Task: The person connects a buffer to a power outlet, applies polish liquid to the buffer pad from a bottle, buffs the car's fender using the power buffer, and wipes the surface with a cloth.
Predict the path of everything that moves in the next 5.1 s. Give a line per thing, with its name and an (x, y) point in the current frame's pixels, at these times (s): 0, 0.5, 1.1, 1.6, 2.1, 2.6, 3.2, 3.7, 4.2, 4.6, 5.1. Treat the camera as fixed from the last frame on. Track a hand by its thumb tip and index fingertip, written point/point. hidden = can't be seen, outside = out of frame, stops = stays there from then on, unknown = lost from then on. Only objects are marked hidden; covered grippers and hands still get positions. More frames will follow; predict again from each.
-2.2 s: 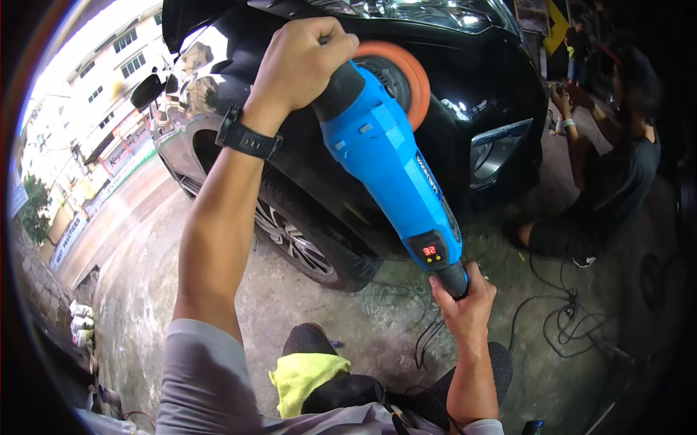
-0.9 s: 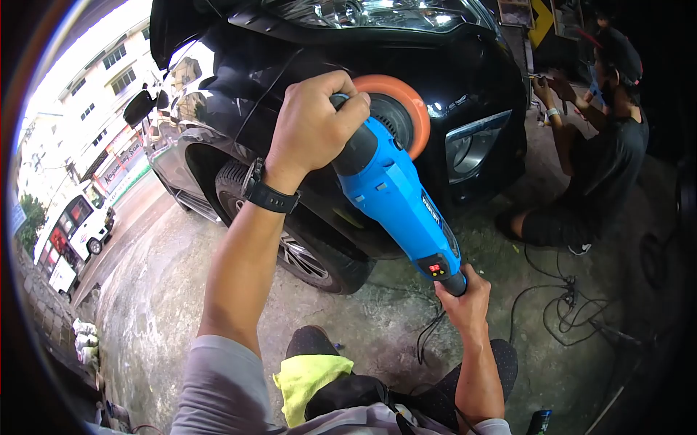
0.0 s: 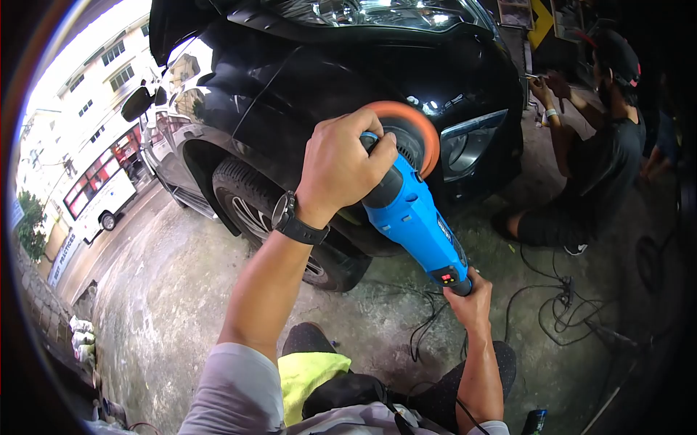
blue power buffer with orange pad: (406, 201) (422, 222) (440, 251) (356, 219) (259, 150) (355, 226) (198, 164) (192, 159) (195, 158) (198, 159) (203, 151)
left hand: (386, 134)/(373, 136) (408, 167)/(397, 165) (442, 222)/(431, 220) (327, 151)/(317, 156) (219, 67)/(223, 78) (326, 154)/(315, 155) (163, 104)/(172, 108) (156, 107)/(165, 114) (158, 100)/(168, 108) (159, 98)/(170, 105) (164, 84)/(174, 94)
right hand: (448, 287)/(458, 275) (452, 291)/(460, 279) (452, 296)/(458, 281) (414, 296)/(423, 279) (351, 266)/(364, 238) (397, 308)/(401, 294) (266, 252)/(263, 206) (246, 237)/(238, 190) (249, 238)/(246, 190) (256, 245)/(252, 195) (272, 245)/(265, 193)

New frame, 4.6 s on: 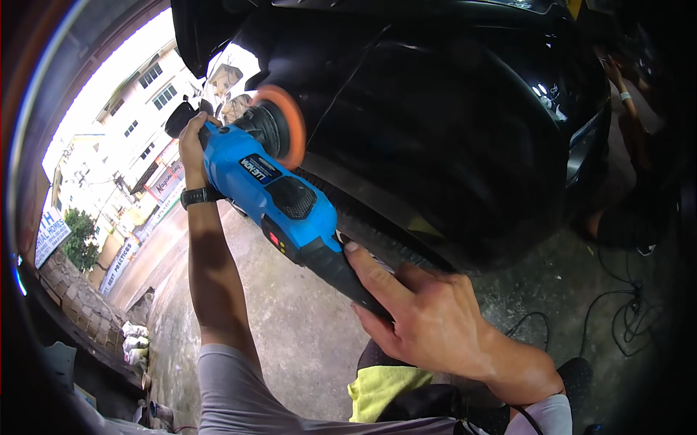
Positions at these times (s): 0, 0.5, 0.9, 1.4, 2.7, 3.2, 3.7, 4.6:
blue power buffer with orange pad: (261, 185) (268, 175) (290, 146) (323, 130) (461, 151) (491, 168) (430, 146) (499, 196)
left hand: (199, 110)/(214, 118) (201, 93)/(217, 103) (216, 54)/(230, 65) (240, 27)/(250, 40) outside/(366, 25) (445, 6)/(418, 32) outside/(327, 19) (457, 37)/(427, 58)
right hand: (365, 309)/(356, 243) (387, 307)/(377, 240) (427, 296)/(427, 219) (469, 303)/(481, 222) (527, 310)/(553, 265) (530, 315)/(550, 274) (513, 294)/(535, 248) (528, 312)/(542, 283)

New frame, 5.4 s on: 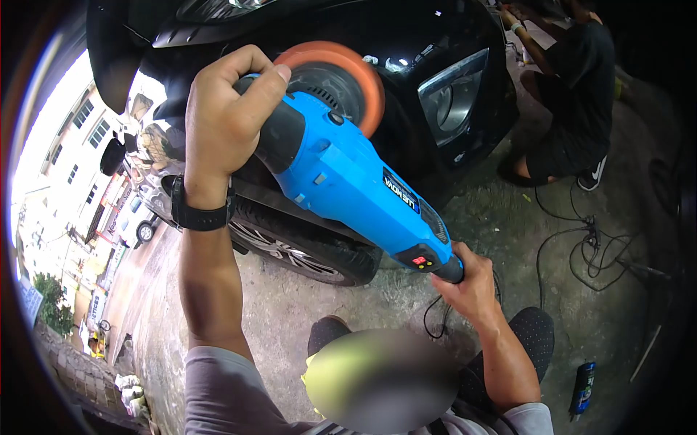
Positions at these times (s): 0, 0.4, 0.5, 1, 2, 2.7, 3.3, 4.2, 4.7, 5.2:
blue power buffer with orange pad: (348, 174) (365, 183) (367, 186) (383, 197) (411, 219) (438, 234) (473, 229) (454, 249) (474, 225) (487, 206)
left hand: (285, 68)/(270, 86) (309, 80)/(293, 94) (315, 85)/(298, 97) (342, 104)/(320, 113) (391, 145)/(372, 146) (419, 309)/(405, 284) (430, 300)/(409, 289) (417, 317)/(398, 307) (440, 291)/(422, 277) (453, 269)/(439, 255)
right hand: (436, 273)/(445, 249) (443, 275)/(453, 255) (445, 276)/(451, 251) (450, 276)/(457, 259) (449, 290)/(453, 248) (423, 257)/(464, 236) (503, 201)/(495, 200) (484, 212)/(469, 225) (503, 191)/(484, 198) (515, 178)/(499, 178)

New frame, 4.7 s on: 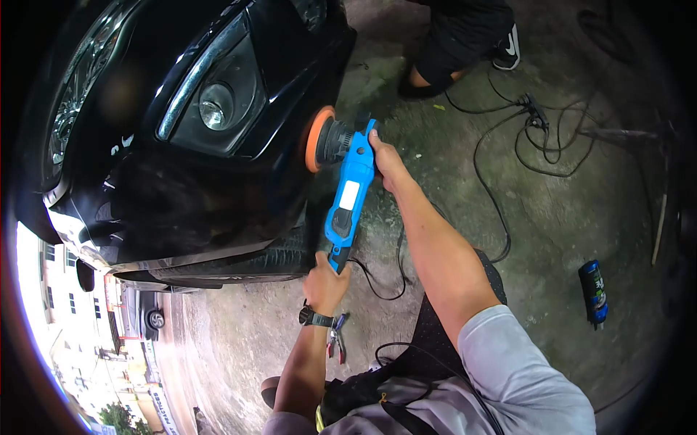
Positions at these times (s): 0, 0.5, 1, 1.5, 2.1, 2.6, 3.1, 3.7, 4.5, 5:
blue power buffer with orange pad: (353, 179) (359, 152) (355, 158) (352, 176) (346, 185) (342, 196) (334, 206) (303, 225) (199, 249) (119, 279)
left hand: (349, 263)/(325, 256) (351, 236)/(330, 228) (344, 245)/(327, 235) (344, 262)/(326, 250) (336, 270)/(320, 260) (333, 275)/(317, 267) (329, 282)/(314, 273) (325, 286)/(314, 268) (284, 303)/(273, 278) (196, 326)/(214, 304)
right hand: (370, 127)/(357, 143) (381, 104)/(366, 113) (377, 107)/(368, 123) (368, 123)/(367, 136) (360, 135)/(361, 141) (355, 151)/(357, 152) (342, 175)/(345, 165) (281, 214)/(286, 182) (123, 250)/(123, 190) (60, 255)/(54, 219)

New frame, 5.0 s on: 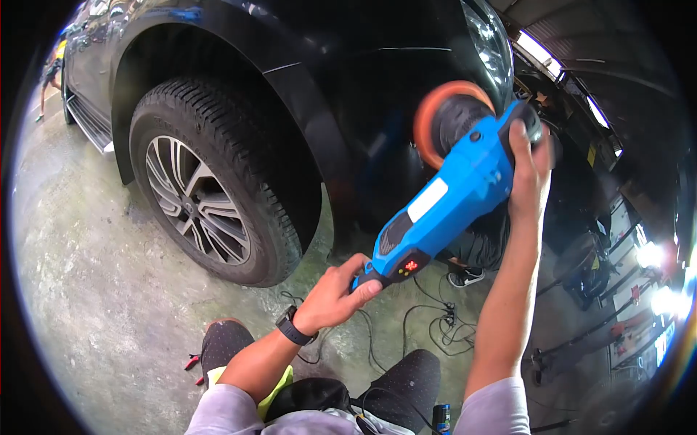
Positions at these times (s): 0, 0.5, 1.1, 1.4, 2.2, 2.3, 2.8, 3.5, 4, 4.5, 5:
blue power buffer with orange pad: (455, 190) (446, 183) (441, 206) (438, 212) (431, 233) (432, 236) (427, 246) (444, 216) (417, 258) (398, 227) (367, 213)
left hand: (383, 285)/(371, 276) (375, 277)/(359, 270) (368, 290)/(349, 279) (366, 294)/(345, 284) (360, 302)/(339, 291) (359, 303)/(339, 292) (353, 307)/(333, 293) (377, 297)/(356, 284) (352, 315)/(333, 301) (342, 319)/(325, 303) (319, 310)/(307, 294)
right hand: (516, 119)/(515, 110) (502, 80)/(506, 83) (507, 123)/(507, 127) (505, 135)/(507, 140) (498, 168)/(500, 170) (498, 174)/(500, 176) (493, 200)/(494, 199) (516, 138)/(513, 144) (487, 211)/(485, 209) (460, 134)/(464, 139) (427, 98)/(436, 107)

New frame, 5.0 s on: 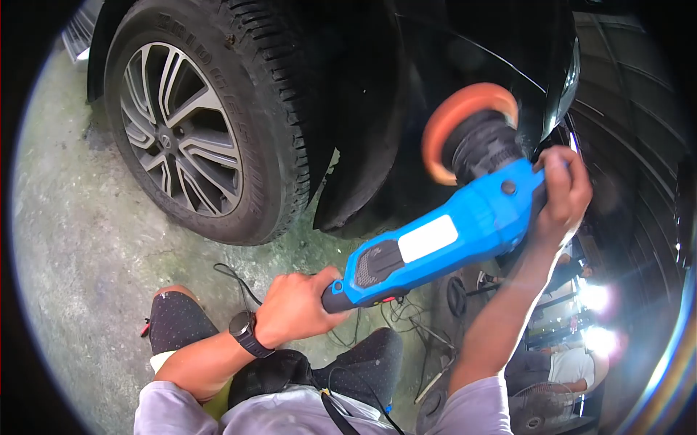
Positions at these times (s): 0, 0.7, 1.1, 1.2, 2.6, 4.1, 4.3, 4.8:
blue power buffer with orange pad: (455, 226) (402, 265) (420, 183) (411, 175) (321, 280) (407, 283) (406, 282) (401, 286)
yellow-green microfiber cloth: (217, 402) (217, 402) (217, 402) (217, 402) (217, 402) (380, 370) (460, 201) outside
left hand: (350, 306)/(335, 284) (307, 304)/(302, 285) (321, 282)/(306, 251) (313, 276)/(300, 242) (252, 292)/(249, 271) (398, 368)/(377, 344) (431, 228)/(448, 194) outside
right hand: (554, 154)/(544, 155) (482, 233)/(482, 226) (543, 69)/(547, 73) (539, 64)/(536, 68) (377, 280)/(378, 280) (434, 283)/(427, 274) (431, 281)/(424, 271) (426, 283)/(418, 273)

